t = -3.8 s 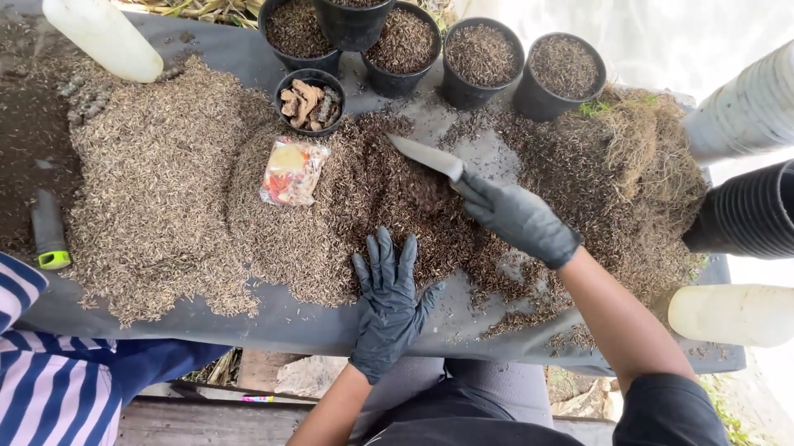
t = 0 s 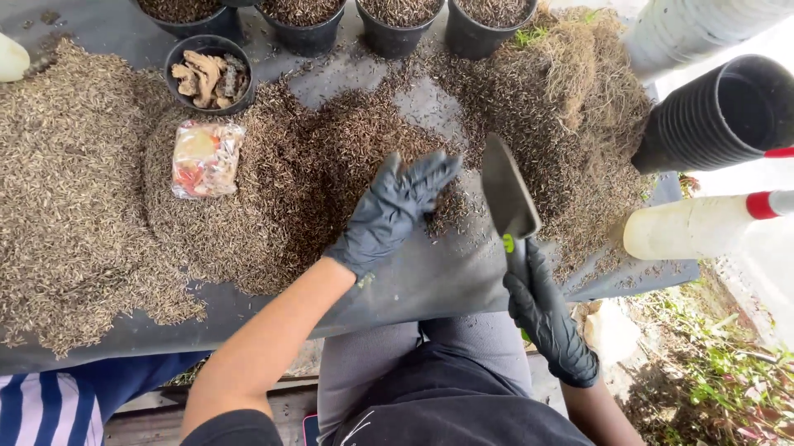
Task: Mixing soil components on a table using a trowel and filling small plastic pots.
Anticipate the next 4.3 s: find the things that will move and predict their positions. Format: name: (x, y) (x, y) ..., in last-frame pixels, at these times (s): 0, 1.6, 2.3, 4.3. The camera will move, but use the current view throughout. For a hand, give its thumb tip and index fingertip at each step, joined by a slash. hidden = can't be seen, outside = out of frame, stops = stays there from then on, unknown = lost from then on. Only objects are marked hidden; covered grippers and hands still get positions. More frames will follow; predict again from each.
metal trowel with grey and green handle: (514, 225) (477, 129) (480, 113) (467, 188)
heap of dark soil and rice husk mix: (372, 161) (399, 192) (405, 184) (397, 187)
left hand: (409, 190)/(442, 179) (399, 75)/(412, 86) (403, 120)/(407, 100) (314, 176)/(320, 125)
right hand: (509, 282)/(529, 244) (482, 184)/(485, 151) (482, 165)/(482, 144) (510, 217)/(507, 203)

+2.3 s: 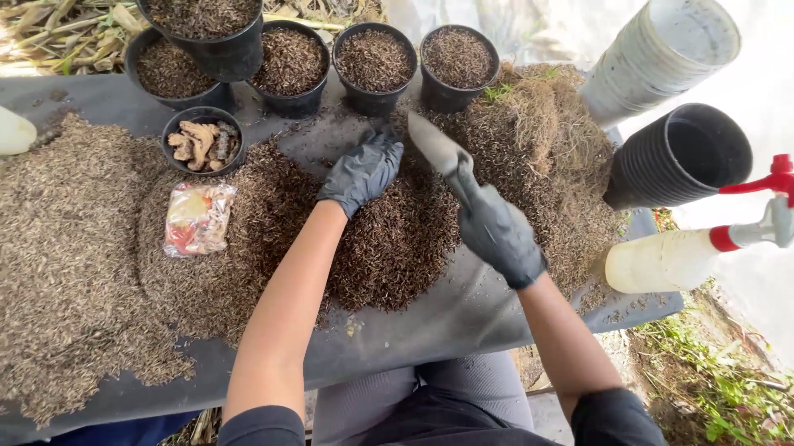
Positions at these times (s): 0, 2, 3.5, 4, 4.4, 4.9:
metal trowel with grey and green handle: (454, 164) (448, 233) (447, 300) (460, 312) (477, 243) (492, 244)
heap of dark soil and rice husk mix: (391, 229) (381, 236) (382, 224) (385, 227) (378, 215) (394, 216)
left hand: (388, 168)/(391, 150) (300, 231)/(306, 183) (285, 321)/(285, 315) (292, 342)/(282, 290) (296, 278)/(293, 248) (328, 194)/(320, 168)
right hand: (460, 210)/(459, 191) (490, 259)/(488, 245) (524, 282)/(450, 280) (496, 293)/(455, 291) (506, 260)/(489, 233) (492, 292)/(493, 260)

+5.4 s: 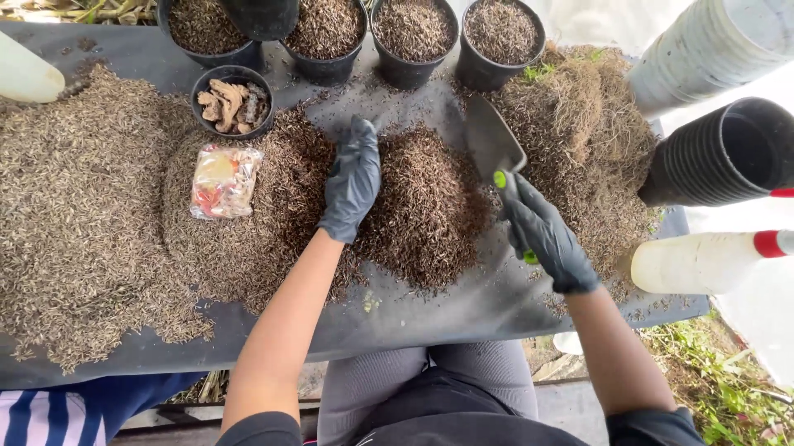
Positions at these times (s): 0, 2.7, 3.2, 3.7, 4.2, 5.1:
metal trowel with grey and green handle: (502, 167) (516, 245) (480, 227) (498, 313) (487, 297) (477, 238)
heap of dark soil and rice husk mix: (422, 204) (424, 223) (413, 220) (410, 216) (402, 201) (420, 206)
left hand: (351, 161)/(378, 132) (349, 225)/(347, 188) (328, 203)/(347, 155) (332, 227)/(320, 171) (292, 216)/(302, 174) (375, 142)/(379, 123)
right hand: (504, 202)/(512, 179) (516, 293)/(512, 281) (484, 293)/(497, 237) (525, 299)/(514, 285) (536, 265)/(488, 264) (481, 271)/(468, 265)

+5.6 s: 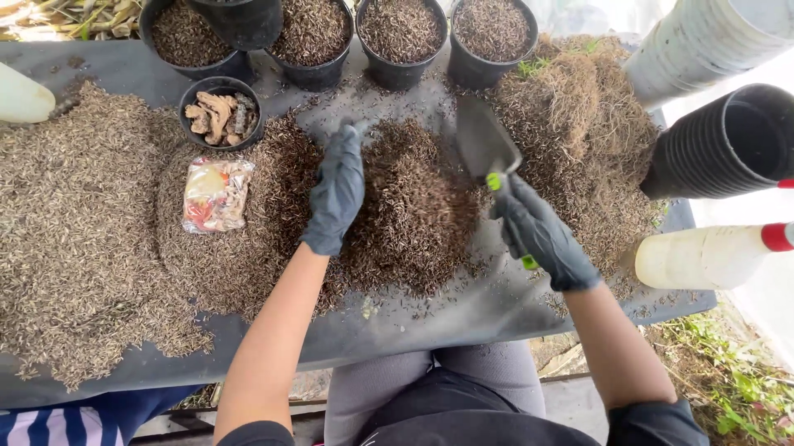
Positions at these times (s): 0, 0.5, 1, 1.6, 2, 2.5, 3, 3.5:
metal trowel with grey and green handle: (496, 167) (477, 198) (466, 253) (427, 252) (478, 198) (434, 173) (471, 262) (472, 212)
heap of dark soil and rice husk mix: (409, 208) (404, 214) (410, 224) (404, 215) (410, 223) (411, 235) (417, 239) (409, 231)
left hand: (310, 152)/(332, 128) (332, 157)/(349, 121) (336, 203)/(349, 171) (346, 222)/(335, 170) (389, 218)/(355, 173) (376, 206)/(348, 175) (377, 211)/(367, 178) (310, 196)/(345, 149)
right hand: (498, 199)/(505, 177) (499, 226)/(487, 220) (469, 293)/(458, 280) (434, 296)/(435, 254) (499, 237)/(496, 205) (457, 195)/(453, 175) (489, 309)/(481, 279) (490, 268)/(501, 213)

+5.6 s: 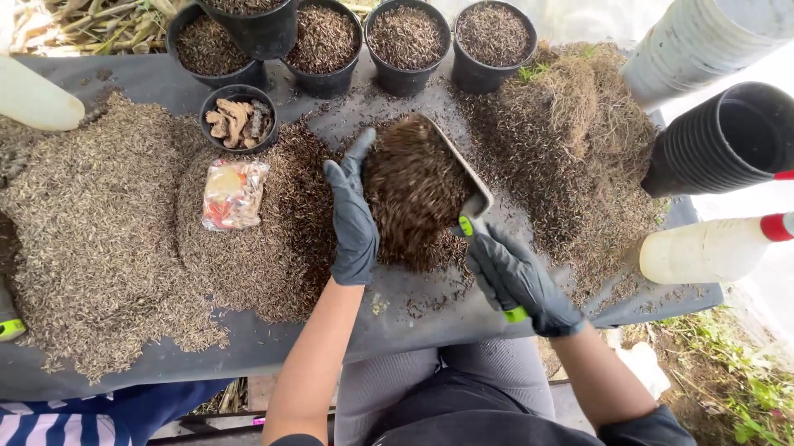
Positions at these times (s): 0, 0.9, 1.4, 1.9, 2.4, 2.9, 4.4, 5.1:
metal trowel with grey and green handle: (474, 208) (512, 180) (466, 226) (510, 188) (475, 193) (472, 241) (492, 276) (467, 231)
heap of dark soil and rice husk mix: (416, 192) (398, 207) (415, 205) (418, 207) (416, 205) (417, 213) (413, 204) (409, 182)
left hand: (322, 169)/(338, 140) (328, 171)/(345, 145) (339, 205)/(344, 170) (355, 161)/(332, 134) (331, 139)/(355, 120) (382, 213)/(369, 175) (314, 225)/(335, 181) (349, 214)/(322, 189)
right hand: (479, 230)/(476, 222) (518, 211)/(516, 198) (476, 244)/(448, 254) (510, 216)/(497, 213) (468, 222)/(463, 211) (497, 254)/(476, 255) (548, 236)/(561, 245) (473, 235)/(485, 229)

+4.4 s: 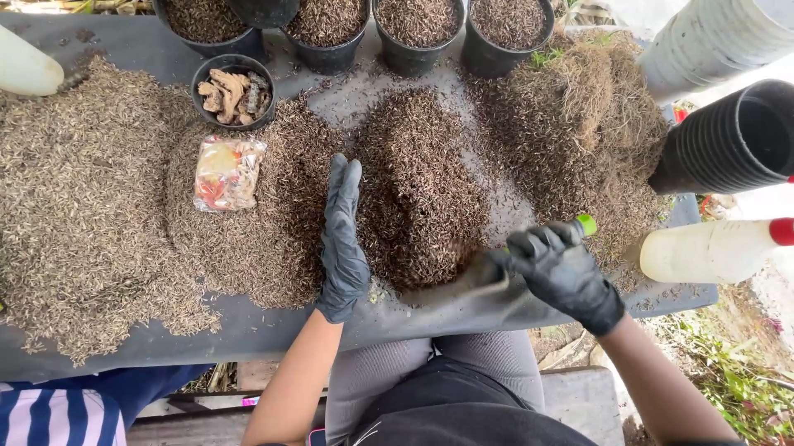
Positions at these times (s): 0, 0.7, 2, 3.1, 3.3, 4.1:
metal trowel with grey and green handle: (494, 269) (473, 222) (498, 173) (517, 173) (501, 174) (507, 276)
heap of dark soil and rice husk mix: (418, 192) (417, 169) (426, 185) (430, 204) (434, 199) (429, 206)
left hand: (315, 211)/(339, 164) (352, 200)/(325, 172) (347, 106)/(375, 86) (372, 137)/(345, 99) (383, 136)/(370, 110) (356, 188)/(357, 163)
right hand: (554, 231)/(567, 241) (480, 228)/(492, 221) (506, 195)/(507, 212) (509, 206)/(507, 196) (492, 197)/(490, 194) (529, 277)/(524, 262)

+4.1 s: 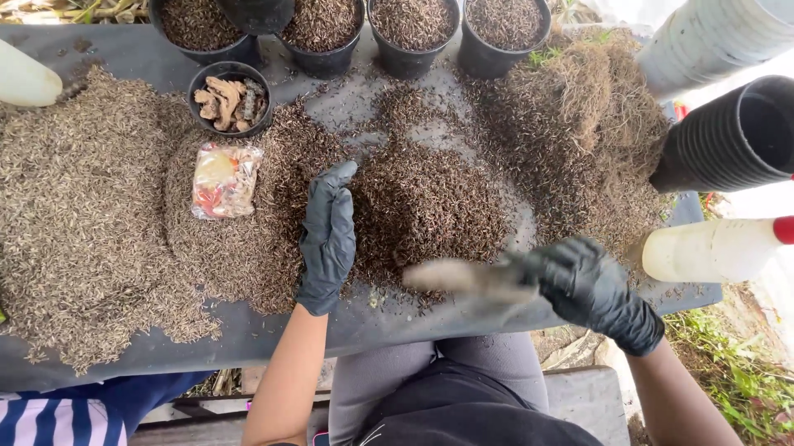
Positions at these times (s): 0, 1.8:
metal trowel with grey and green handle: (506, 279) (498, 191)
heap of dark soil and rice husk mix: (426, 211) (426, 189)
left hand: (352, 194)/(353, 169) (355, 160)/(365, 119)
right hand: (528, 279)/(522, 264) (495, 229)/(500, 206)

